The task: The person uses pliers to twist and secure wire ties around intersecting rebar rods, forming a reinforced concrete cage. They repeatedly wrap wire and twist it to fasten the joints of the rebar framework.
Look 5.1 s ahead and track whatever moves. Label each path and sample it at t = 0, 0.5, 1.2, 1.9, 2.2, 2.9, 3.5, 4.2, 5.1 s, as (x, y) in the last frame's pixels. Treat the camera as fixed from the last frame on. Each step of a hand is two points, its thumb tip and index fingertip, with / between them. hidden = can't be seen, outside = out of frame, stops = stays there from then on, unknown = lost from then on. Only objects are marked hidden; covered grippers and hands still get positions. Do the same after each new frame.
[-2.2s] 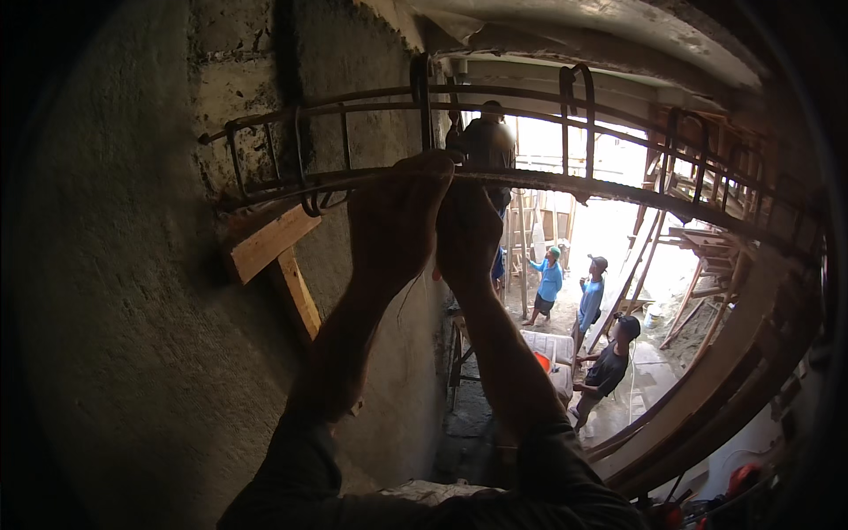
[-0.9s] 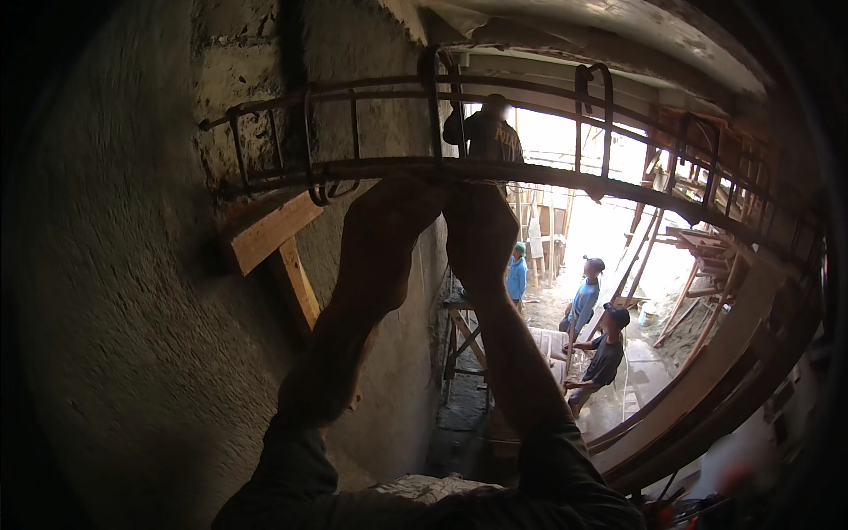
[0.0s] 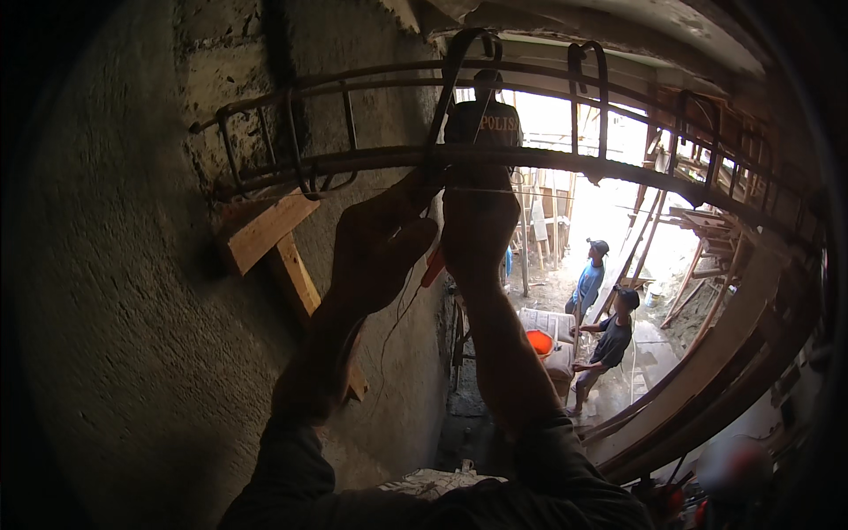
orange-handled pliers: (439, 257) (443, 243) (450, 225) (436, 210) hidden hidden hidden hidden (462, 255)
thin tie wire: (401, 302) (417, 300) (443, 192) (443, 181) hidden hidden hidden (422, 188) (422, 190)
rectangular steel stirrup: (461, 95) (458, 98) (464, 95) (471, 94) (461, 93) (457, 91) (452, 91) (444, 95) (451, 98)
left hand: (429, 222)/(434, 217) (411, 223)/(410, 231) (401, 179)/(417, 160) (434, 167)/(430, 160) (415, 165)/(426, 157) (433, 191)/(447, 163) (402, 128)/(426, 146) (411, 170)/(397, 174) (430, 186)/(408, 183)
right hand: (448, 177)/(451, 172) (428, 190)/(434, 183) (458, 188)/(450, 180) (453, 187)/(442, 181) (454, 188)/(444, 185) (446, 195)/(450, 190) (450, 185)/(444, 175) (429, 182)/(434, 178) (432, 204)/(430, 202)

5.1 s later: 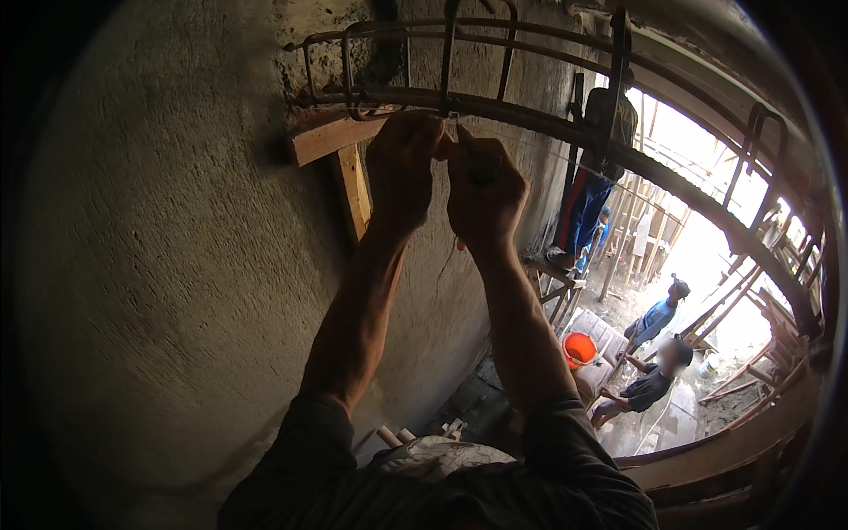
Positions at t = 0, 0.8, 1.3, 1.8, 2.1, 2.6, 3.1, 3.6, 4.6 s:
orange-handled pliers: (472, 203) hidden hidden (476, 404) (463, 403) (433, 257) (407, 215) (394, 209) (394, 197)
thin tie wire: (450, 132) (435, 140) (401, 202) (439, 119) (440, 117) (438, 121) (439, 119) stops
rectangular steel stirrup: (477, 53) (492, 65) stops
left hand: (455, 131)/(442, 124) (434, 120)/(441, 124) (435, 123)/(428, 134) (433, 125)/(435, 127) (437, 126)/(434, 133) (430, 135)/(431, 123) (420, 124)/(430, 108) (426, 119)/(436, 106) (429, 124)/(441, 108)
right hand: (455, 148)/(456, 146) (427, 176)/(428, 139) (395, 236)/(393, 210) (463, 369)/(461, 371) (452, 417)/(454, 417) (421, 282)/(419, 264) (392, 248)/(396, 187) (376, 241)/(388, 170) (377, 186)/(371, 169)

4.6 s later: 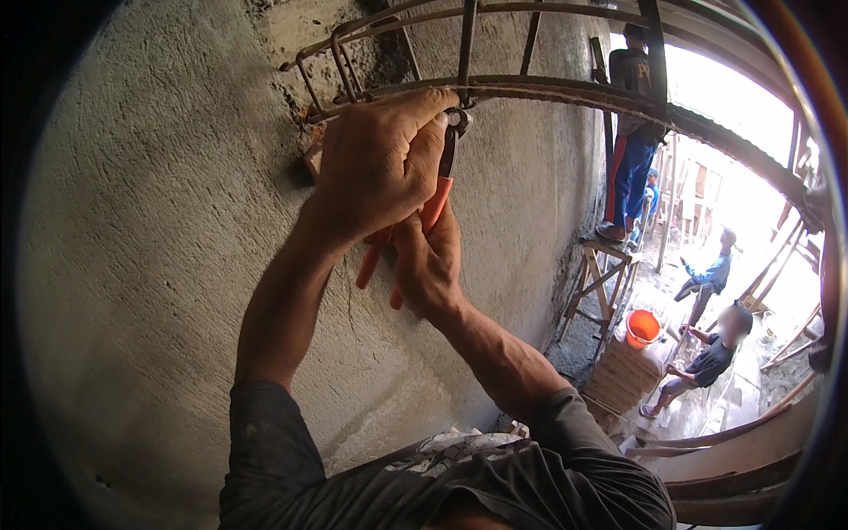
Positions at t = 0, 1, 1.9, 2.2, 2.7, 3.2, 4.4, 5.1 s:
orange-handled pliers: (427, 205) (484, 192) (487, 195) (492, 179) (504, 185) (527, 185) (500, 195) (551, 186)
thin tie wire: (464, 107) (461, 112) (468, 112) (464, 112) (481, 147) (513, 147) (498, 150) (546, 147)
rectangular steel stirrup: (500, 42) (500, 42) (500, 42) (500, 42) (502, 47) (486, 46) (480, 45) (478, 49)
left hand: (445, 118)/(455, 97) (503, 148)/(507, 166) (517, 143)/(503, 166) (531, 187)/(488, 175) (529, 4)/outside outside outside outside
right hand: (404, 197)/(396, 178) (482, 225)/(495, 207) (468, 255)/(487, 230) (495, 227)/(510, 209) (498, 221)/(515, 207) (502, 229)/(525, 213) (450, 288)/(463, 280) (549, 239)/(581, 203)

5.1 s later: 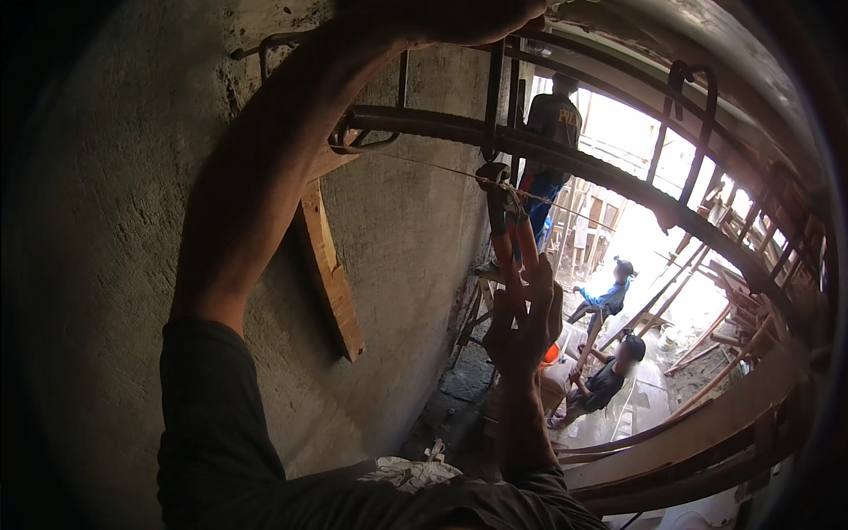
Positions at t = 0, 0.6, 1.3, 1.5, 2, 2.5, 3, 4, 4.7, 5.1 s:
orange-handled pliers: (509, 238) (476, 255) (505, 247) (486, 252) (472, 273) (471, 280) (458, 245) (573, 349) (510, 385) (539, 435)
thin tie wire: (509, 199) (463, 205) (483, 204) (475, 226) (461, 232) (452, 261) (433, 230) hidden hidden hidden
rectangular steel stirrup: (504, 95) (504, 97) (502, 94) (504, 94) (506, 97) (501, 85) (501, 82) (506, 70) stops
left hand: (544, 5)/outside (543, 2)/(573, 2) (543, 3)/(571, 5) (541, 2)/(568, 5) (543, 1)/(568, 8) outside/(560, 9) (518, 11)/(550, 23) outside (504, 398)/(501, 383) (502, 425)/(501, 410)
right hand: (500, 289)/(541, 258) (494, 306)/(432, 326) (486, 295)/(510, 265) (497, 305)/(452, 283) (487, 303)/(441, 304) (489, 303)/(451, 292) (474, 293)/(436, 288) (546, 364)/(548, 356) (506, 413)/(506, 388) (549, 403)/(547, 395)

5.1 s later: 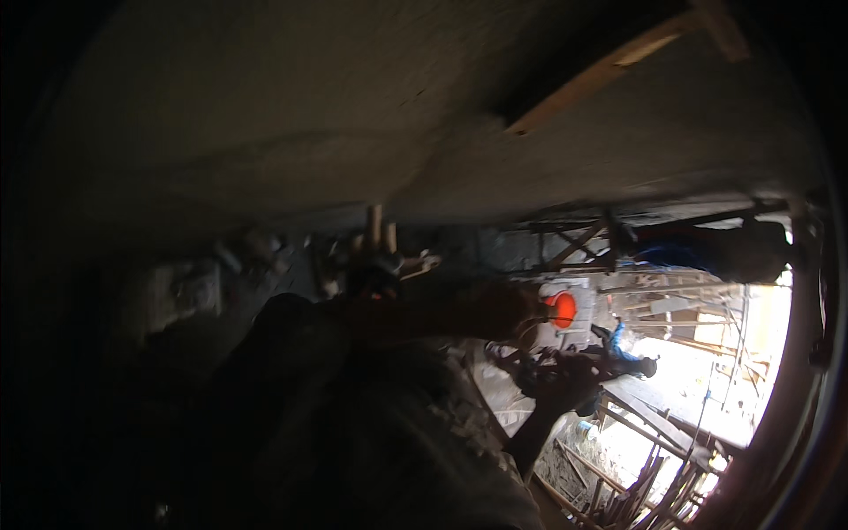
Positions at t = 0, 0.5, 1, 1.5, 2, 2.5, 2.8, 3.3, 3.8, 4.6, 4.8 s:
orange-handled pliers: (533, 367) (519, 373) (529, 348) (562, 312) (683, 232) (742, 219) (754, 223) (760, 176) (741, 181) (752, 145) (734, 146)
thin tie wire: hidden (529, 330) (564, 298) (664, 251) (763, 191) hidden hidden hidden (795, 127) (773, 103) (772, 101)
left hand: (536, 326)/(551, 316) (540, 333)/(548, 324) (559, 267)/(550, 281) unknown
right hand: (572, 362)/(576, 354) (537, 343)/(531, 333) (547, 322)/(553, 309) (605, 287)/(604, 278) (741, 219)/(746, 217) (787, 218)/(794, 213) (796, 228)/(790, 226) (796, 179)/(800, 173) (785, 187)/(789, 181) (800, 136)/(787, 133) (789, 118)/(784, 133)

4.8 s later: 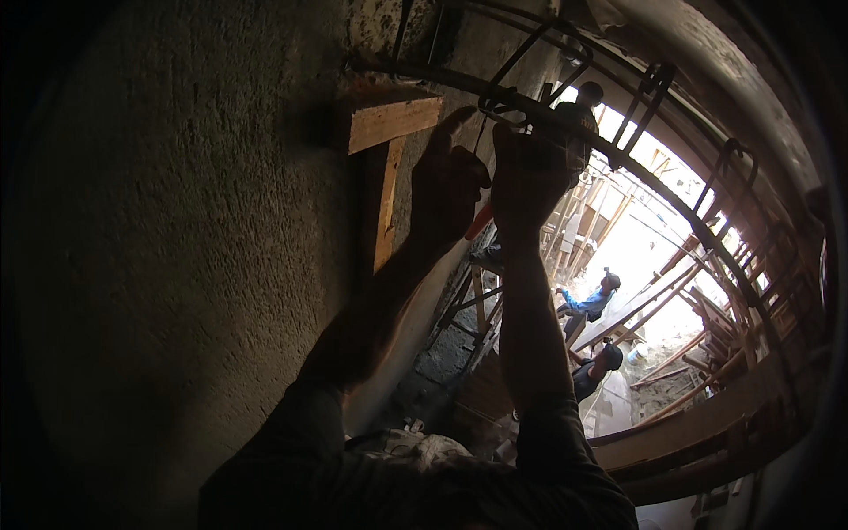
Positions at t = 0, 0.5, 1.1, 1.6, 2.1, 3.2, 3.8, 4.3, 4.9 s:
orange-handled pliers: (488, 212) hidden hidden hidden hidden hidden hidden (472, 223) hidden
thin tie wire: (478, 136) (494, 141) (496, 126) (507, 121) (500, 113) (495, 77) (501, 103) (506, 124) (491, 122)
rectangular steel stirrup: (534, 74) (526, 62) (541, 66) (548, 64) (552, 67) (550, 65) (552, 68) (547, 70) (537, 65)
left hand: (478, 163)/(466, 116) (483, 168)/(492, 125) (475, 140)/(489, 122) (493, 129)/(507, 120) (496, 114)/(497, 114) (447, 70)/(486, 85) (483, 98)/(499, 98) (496, 131)/(498, 123) (477, 120)/(480, 121)
right hand: (498, 130)/(504, 142) (506, 129)/(516, 134) (513, 126)/(514, 120) (510, 131)/(516, 128) (507, 131)/(519, 123) (505, 131)/(518, 130) (505, 125)/(518, 125) (509, 133)/(515, 140) (458, 172)/(474, 148)

